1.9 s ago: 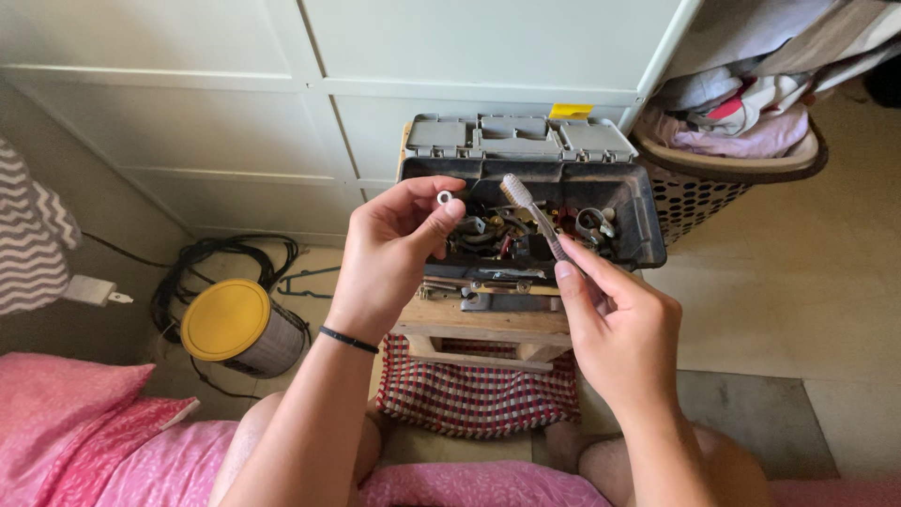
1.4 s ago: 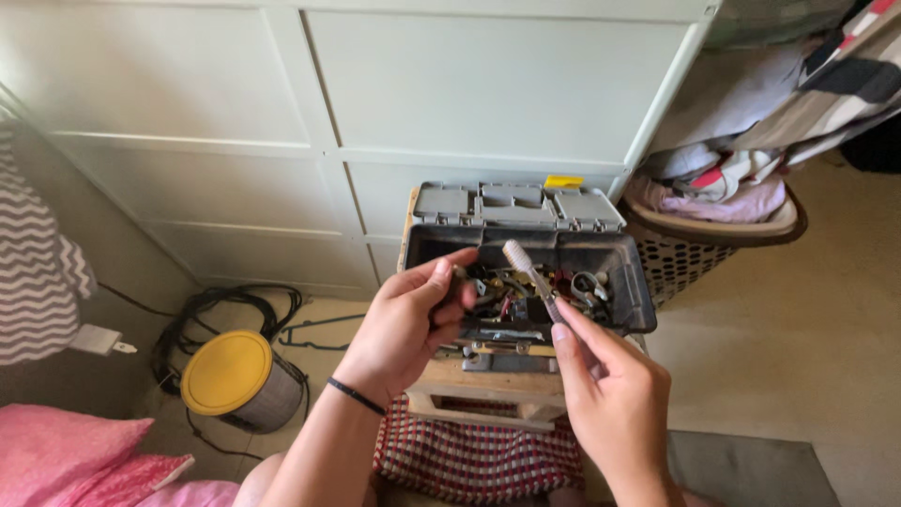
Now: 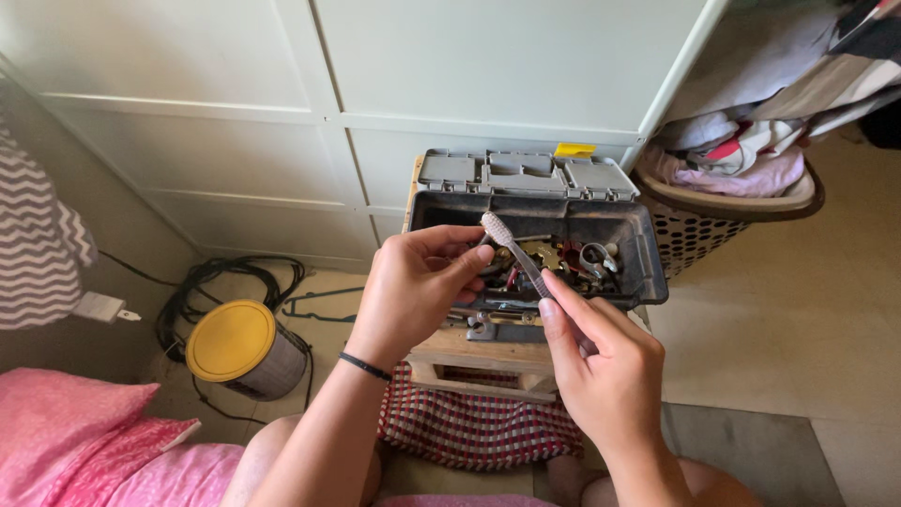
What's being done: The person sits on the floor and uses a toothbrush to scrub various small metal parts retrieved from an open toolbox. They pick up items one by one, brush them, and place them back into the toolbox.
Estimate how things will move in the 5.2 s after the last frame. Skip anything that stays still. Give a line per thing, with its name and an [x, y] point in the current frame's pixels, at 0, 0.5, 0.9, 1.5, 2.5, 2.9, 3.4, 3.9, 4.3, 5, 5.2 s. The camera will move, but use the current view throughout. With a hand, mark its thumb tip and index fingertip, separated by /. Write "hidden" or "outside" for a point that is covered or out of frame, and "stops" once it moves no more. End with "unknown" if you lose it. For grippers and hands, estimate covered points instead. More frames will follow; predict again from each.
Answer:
long metal bolt: [477, 249] [475, 241] [486, 244] [484, 244] [481, 230] [499, 253] [476, 232] [483, 236] [491, 250] [490, 239] [496, 254]
left hand: [482, 257]/[481, 241] [473, 260]/[480, 242] [479, 261]/[486, 246] [478, 261]/[486, 250] [475, 249]/[488, 238] [491, 265]/[504, 258] [472, 248]/[486, 238] [480, 252]/[490, 242] stops

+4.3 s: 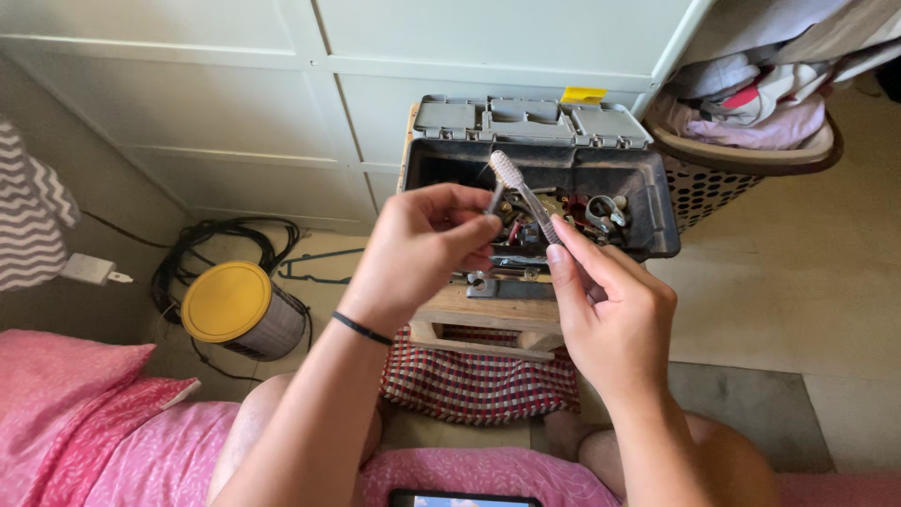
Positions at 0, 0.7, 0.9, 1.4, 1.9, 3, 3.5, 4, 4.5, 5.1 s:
translucent purple toothbrush: [539, 213] [545, 211] [543, 212] [540, 214] [535, 217] [539, 218] [545, 218] [544, 219] [523, 225] [548, 215]
long metal bolt: [494, 201] [493, 189] [499, 206] [472, 176] [505, 203] [480, 193] [481, 194] [482, 199] [479, 198] [458, 184]
left hand: [490, 217]/[495, 203] [492, 209]/[494, 192] [496, 218]/[496, 200] [475, 197]/[477, 180] [508, 221]/[505, 201] [470, 203]/[481, 198] [470, 203]/[481, 196] [468, 202]/[453, 161] [466, 200]/[455, 161] [453, 188]/[455, 156]

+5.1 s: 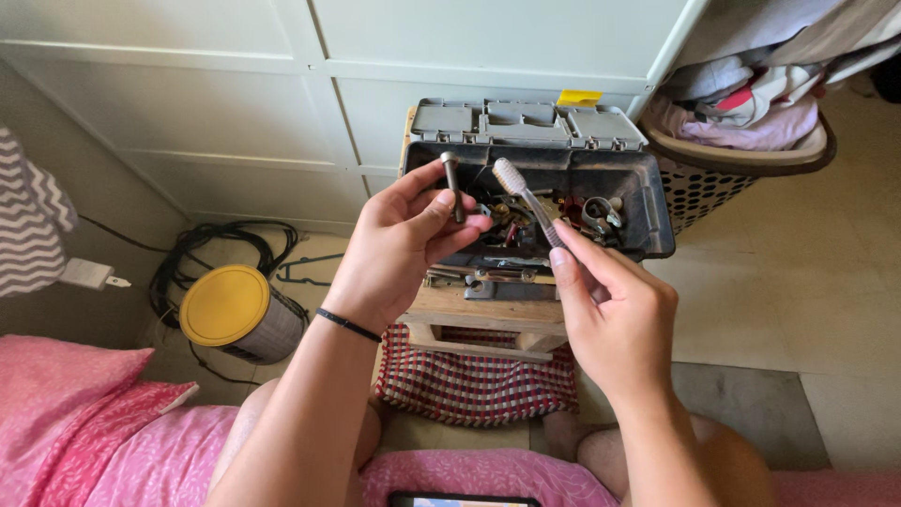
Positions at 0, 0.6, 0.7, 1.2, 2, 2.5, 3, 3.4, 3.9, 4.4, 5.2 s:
translucent purple toothbrush: [542, 217] [534, 220] [532, 220] [530, 220] [517, 227] [551, 217] [521, 227] [533, 221] [534, 221] [512, 230] [511, 231]
long metal bolt: [453, 187] [441, 179] [447, 185] [453, 168] [478, 184] [481, 185] [460, 175] [475, 174] [478, 168] [482, 177] [488, 192]
left hand: [449, 192]/[451, 160] [442, 184]/[442, 177] [449, 190]/[448, 180] [456, 178]/[452, 169] [459, 193]/[461, 188] [454, 188]/[459, 191] [412, 164]/[425, 182] [435, 175]/[445, 198] [450, 193]/[461, 188] [456, 201]/[461, 183] [455, 199]/[469, 188]
right hand: [557, 252]/[565, 219] [548, 255]/[553, 222] [548, 256]/[552, 224] [547, 255]/[549, 222] [539, 263]/[539, 228] [561, 249]/[569, 215] [542, 261]/[542, 228] [549, 256]/[551, 222] [549, 256]/[551, 222] [533, 266]/[533, 231] [530, 266]/[530, 231]

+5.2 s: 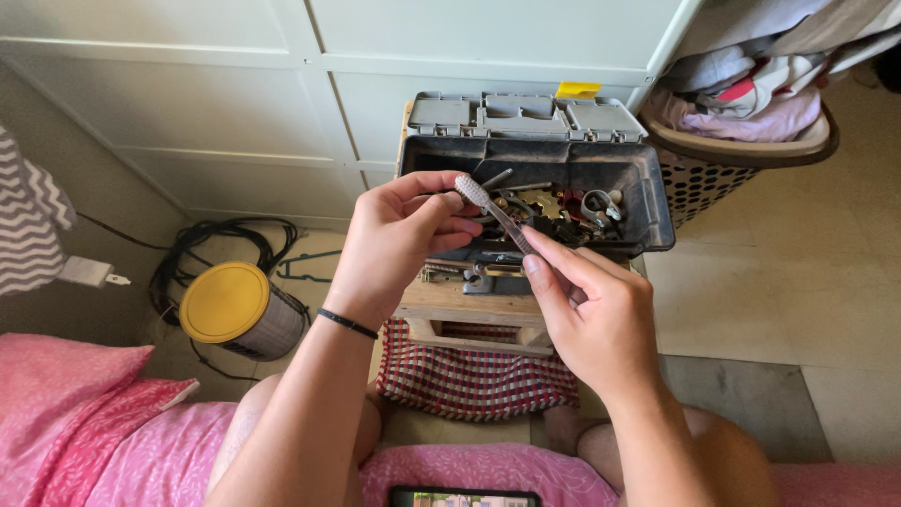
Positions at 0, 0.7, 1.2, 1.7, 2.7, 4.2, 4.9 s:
translucent purple toothbrush: [510, 225] [541, 214] [515, 224] [521, 223] [543, 216] [552, 208] [552, 208]
right hand: [529, 261]/[529, 226] [553, 245]/[559, 210] [536, 263]/[535, 230] [540, 258]/[539, 226] [555, 245]/[560, 212] [561, 244]/[561, 220] [562, 244]/[564, 220]

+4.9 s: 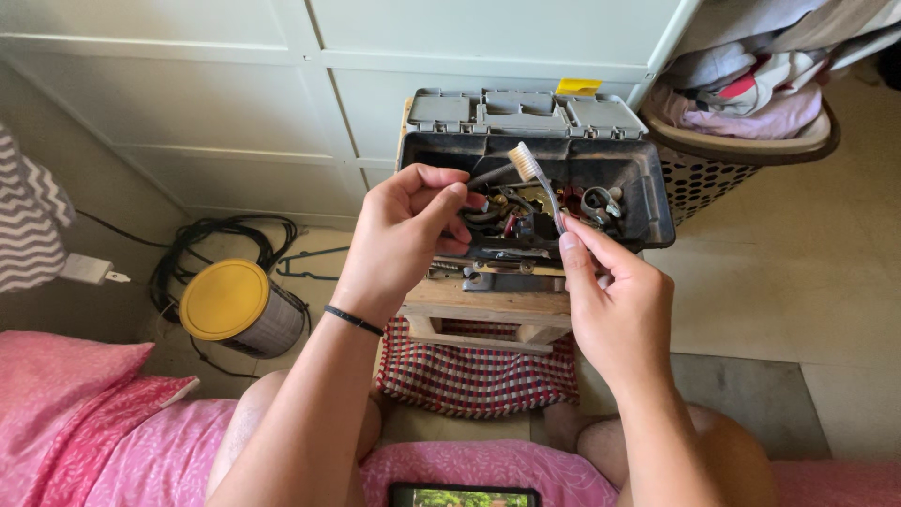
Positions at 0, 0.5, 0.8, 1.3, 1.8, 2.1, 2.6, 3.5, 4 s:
translucent purple toothbrush: [553, 204] [553, 205] [535, 212] [516, 218] [554, 208] [550, 208] [531, 215] [543, 210] [542, 207]
left hand: [460, 187]/[465, 184] [464, 193]/[469, 192] [456, 184]/[460, 182] [456, 183]/[455, 182] [452, 179]/[447, 192] stops
right hand: [563, 240]/[565, 216] [563, 240]/[565, 215] [550, 247]/[551, 222] [537, 253]/[539, 220] [563, 234]/[569, 202] [559, 238]/[567, 205] [547, 250]/[550, 220] [553, 241]/[562, 210] [557, 245]/[560, 214]

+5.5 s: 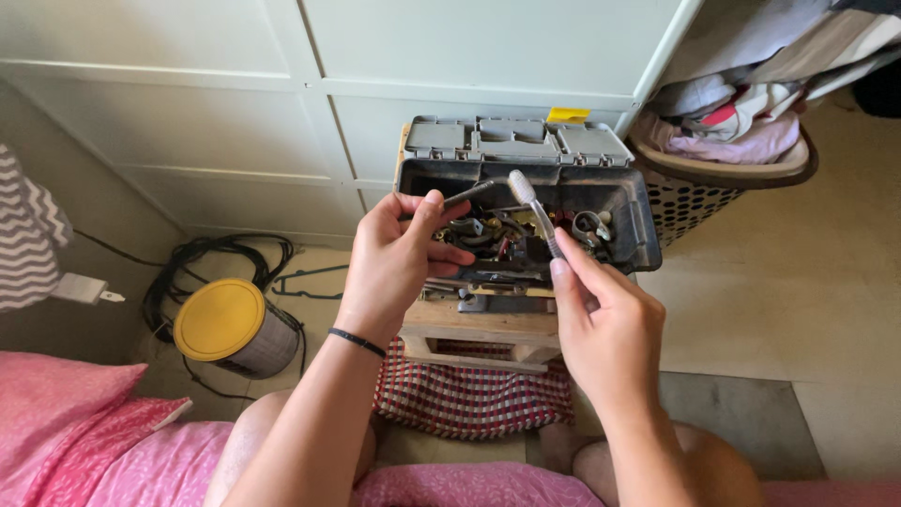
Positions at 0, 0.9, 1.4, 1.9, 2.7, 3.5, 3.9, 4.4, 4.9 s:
translucent purple toothbrush: [546, 228] [515, 249] [510, 258] [523, 250] [518, 249] [517, 249] [521, 246] stops
long metal bolt: [466, 194] [460, 211] [451, 223] [437, 217] [470, 234] [477, 235] [477, 233] [467, 214] [479, 230]
left hand: [433, 193]/[434, 216] [437, 201]/[444, 202] [457, 236]/[457, 208] [433, 209]/[442, 183] [471, 238]/[476, 234] [469, 236]/[484, 233] [475, 240]/[478, 234] [466, 227]/[463, 210] [479, 237]/[477, 218]
right hand: [554, 261]/[560, 222] [531, 286]/[532, 248] [527, 298]/[528, 259] [540, 294]/[543, 259] [537, 292]/[538, 251] [534, 288]/[534, 246] [537, 283]/[538, 245] [535, 281]/[535, 246] [534, 276]/[534, 241]

